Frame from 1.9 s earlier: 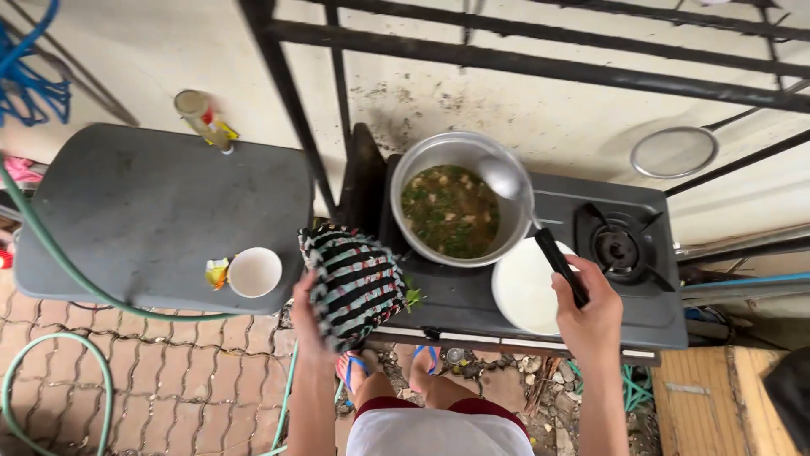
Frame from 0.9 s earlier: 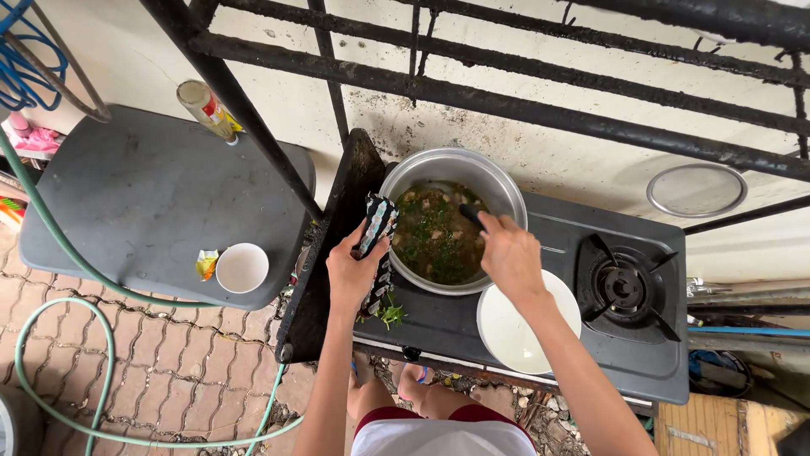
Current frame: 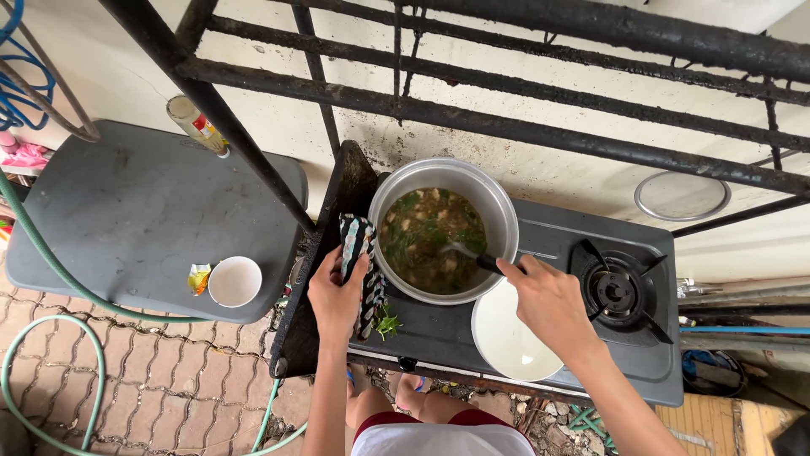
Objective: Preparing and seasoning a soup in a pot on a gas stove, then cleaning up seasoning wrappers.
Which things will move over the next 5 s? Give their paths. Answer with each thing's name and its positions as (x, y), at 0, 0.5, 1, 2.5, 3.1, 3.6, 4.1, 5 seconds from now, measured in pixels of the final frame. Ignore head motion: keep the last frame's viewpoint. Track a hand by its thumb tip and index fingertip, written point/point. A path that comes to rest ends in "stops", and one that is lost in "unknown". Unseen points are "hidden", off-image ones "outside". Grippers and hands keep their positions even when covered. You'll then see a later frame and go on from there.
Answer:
metal ladle with black handle: (478, 258) (457, 221) (477, 245) (441, 262) (459, 235) (487, 242) (501, 262) (511, 275)
left hand: (365, 257)/(347, 247) (345, 257)/(354, 253) (351, 260)/(357, 255) (364, 249)/(337, 252) (367, 250)/(358, 243) (374, 251)/(360, 245) (379, 255)/(359, 248) (347, 270)/(336, 263)
right hand: (528, 288)/(501, 262) (502, 251)/(480, 225) (513, 269)/(500, 249) (489, 286)/(465, 263) (505, 261)/(480, 232) (524, 273)/(509, 244) (542, 300)/(549, 286) (538, 320)/(544, 315)

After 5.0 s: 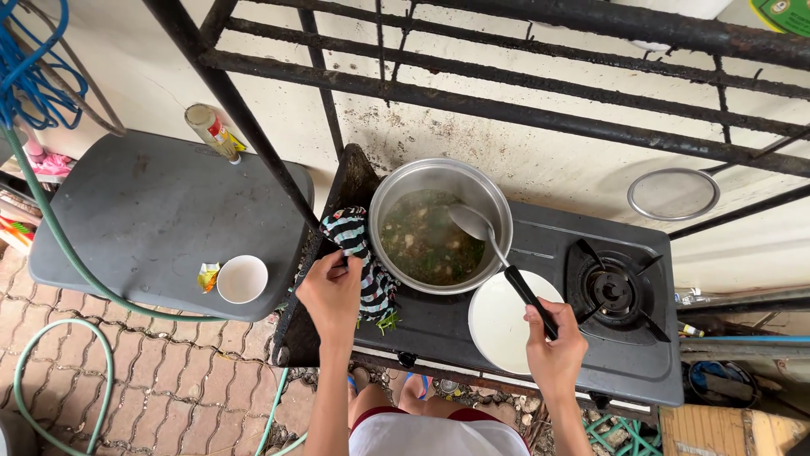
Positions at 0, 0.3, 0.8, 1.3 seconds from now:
striped woven pot holder: (363, 262) (343, 273) (330, 302) (328, 304)
metal ladle with black handle: (506, 266) (501, 263) (480, 258) (482, 258)
left hand: (352, 257)/(342, 252) (324, 278)/(321, 270) (309, 308)/(307, 299) (307, 311)/(303, 304)
right hand: (532, 308)/(538, 304) (545, 288)/(535, 296) (514, 270)/(508, 281) (517, 268)/(511, 280)

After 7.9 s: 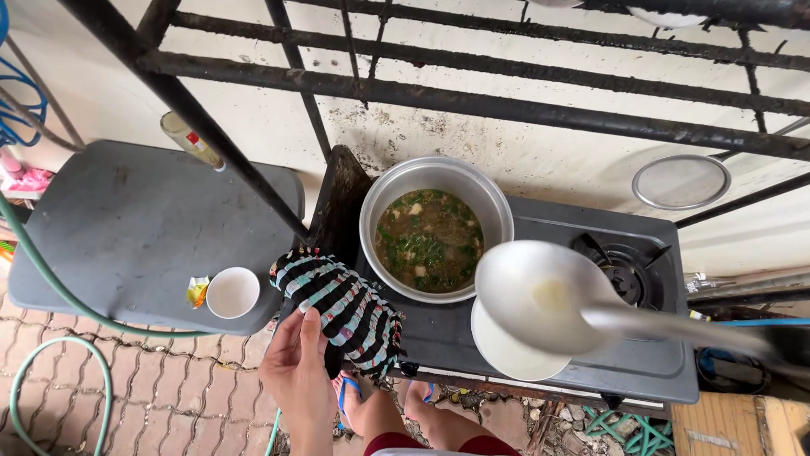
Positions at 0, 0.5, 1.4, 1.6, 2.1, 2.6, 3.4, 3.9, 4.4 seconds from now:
striped woven pot holder: (342, 310) (334, 314) (304, 335) (299, 336) (286, 337) (282, 334) (289, 338) (299, 337) (308, 335)
metal ladle with black handle: hidden (563, 273) (496, 255) (494, 253) (462, 220) (424, 264) (449, 221) (464, 256) (489, 268)
left hand: (309, 319)/(310, 309) (304, 324)/(304, 313) (273, 347)/(279, 336) (268, 347)/(275, 334) (254, 346)/(263, 332) (252, 341)/(260, 326) (255, 347)/(261, 333) (268, 346)/(273, 335) (274, 341)/(278, 328)

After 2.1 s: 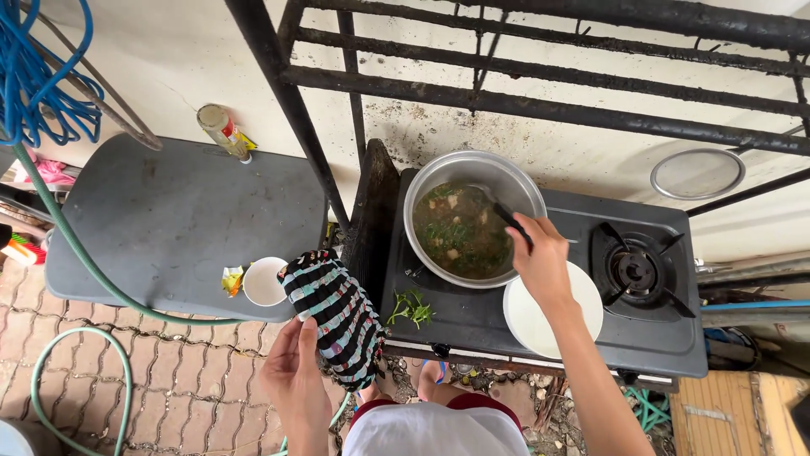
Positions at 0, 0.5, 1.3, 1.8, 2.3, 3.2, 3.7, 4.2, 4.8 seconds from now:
striped woven pot holder: (334, 317) (331, 314) (336, 317) (344, 316) (352, 314) (353, 310) (361, 315) (382, 330) (431, 365)
metal ladle with black handle: (496, 208) (465, 249) (484, 209) (498, 242) (529, 251) (536, 257) (529, 257) (538, 263) (548, 293)
left hand: (307, 325)/(311, 312) (305, 320)/(309, 307) (309, 325)/(311, 313) (319, 325)/(320, 315) (324, 321)/(324, 309) (328, 314)/(330, 305) (336, 318)/(337, 308) (360, 328)/(362, 316) (418, 348)/(419, 341)
right hand: (511, 230)/(515, 215) (491, 270)/(484, 252) (506, 235)/(500, 220) (514, 262)/(512, 250) (562, 295)/(564, 273) (576, 312)/(575, 287) (567, 305)/(567, 282) (589, 298)/(574, 292) (600, 344)/(579, 334)

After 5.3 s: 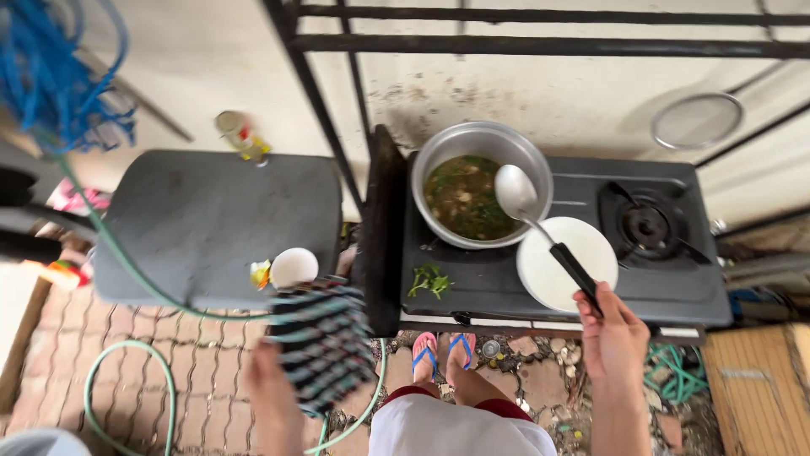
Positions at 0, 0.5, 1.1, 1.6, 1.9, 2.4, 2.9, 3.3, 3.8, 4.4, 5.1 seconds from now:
striped woven pot holder: (321, 345) (213, 272) (227, 266) (246, 264) (261, 262) (315, 256) stops
metal ladle with black handle: (553, 246) (547, 238) (567, 240) (583, 214) (586, 212) (619, 209) (619, 193) (592, 178) (550, 181) (542, 184) (542, 180)
red and yellow Datu Puti pouch: hidden hidden hidden outside outside outside outside (621, 127) (458, 175) (457, 173) (451, 170)
left hand: (270, 344)/(284, 339) (193, 284)/(199, 274) (249, 286)/(266, 280) (584, 211)/(594, 193) outside outside outside (606, 102)/(570, 95) (451, 154)/(443, 147) (451, 157)/(449, 148) (443, 151)/(443, 145)
right hand: (606, 287)/(589, 287) (600, 276)/(583, 277) (611, 288)/(598, 281) (633, 254)/(605, 253) (638, 236)/(609, 240) (678, 226)/(644, 229) (686, 209)/(656, 210) (665, 183)/(637, 189) (609, 182)/(586, 190) (597, 186)/(576, 194) (600, 181)/(577, 191)

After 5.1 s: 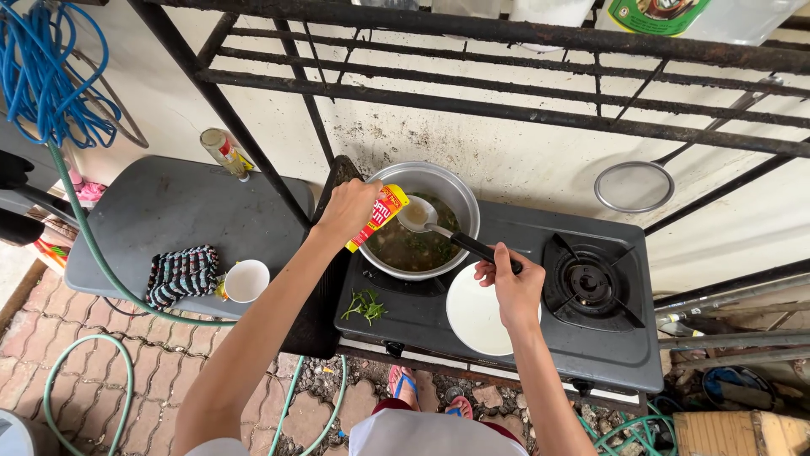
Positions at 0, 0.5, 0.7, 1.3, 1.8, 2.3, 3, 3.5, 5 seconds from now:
metal ladle with black handle: (452, 236) (450, 234) (447, 237) (452, 231) (455, 244) (430, 242) (408, 217) (417, 222) (428, 265)
red and yellow Datu Puti pouch: (378, 215) (375, 216) (377, 216) (380, 202) (429, 185) outside outside outside hidden
left hand: (373, 197)/(375, 192) (364, 199)/(366, 194) (372, 199)/(367, 197) (372, 190)/(362, 194) (420, 165)/(409, 160) outside outside outside (258, 392)/(271, 396)
right hand: (500, 245)/(485, 251) (498, 243)/(482, 250) (496, 243)/(480, 250) (475, 258)/(472, 241) (476, 259)/(472, 249) (465, 259)/(450, 263) (475, 263)/(459, 263) (477, 262)/(465, 267) (463, 283)/(455, 268)

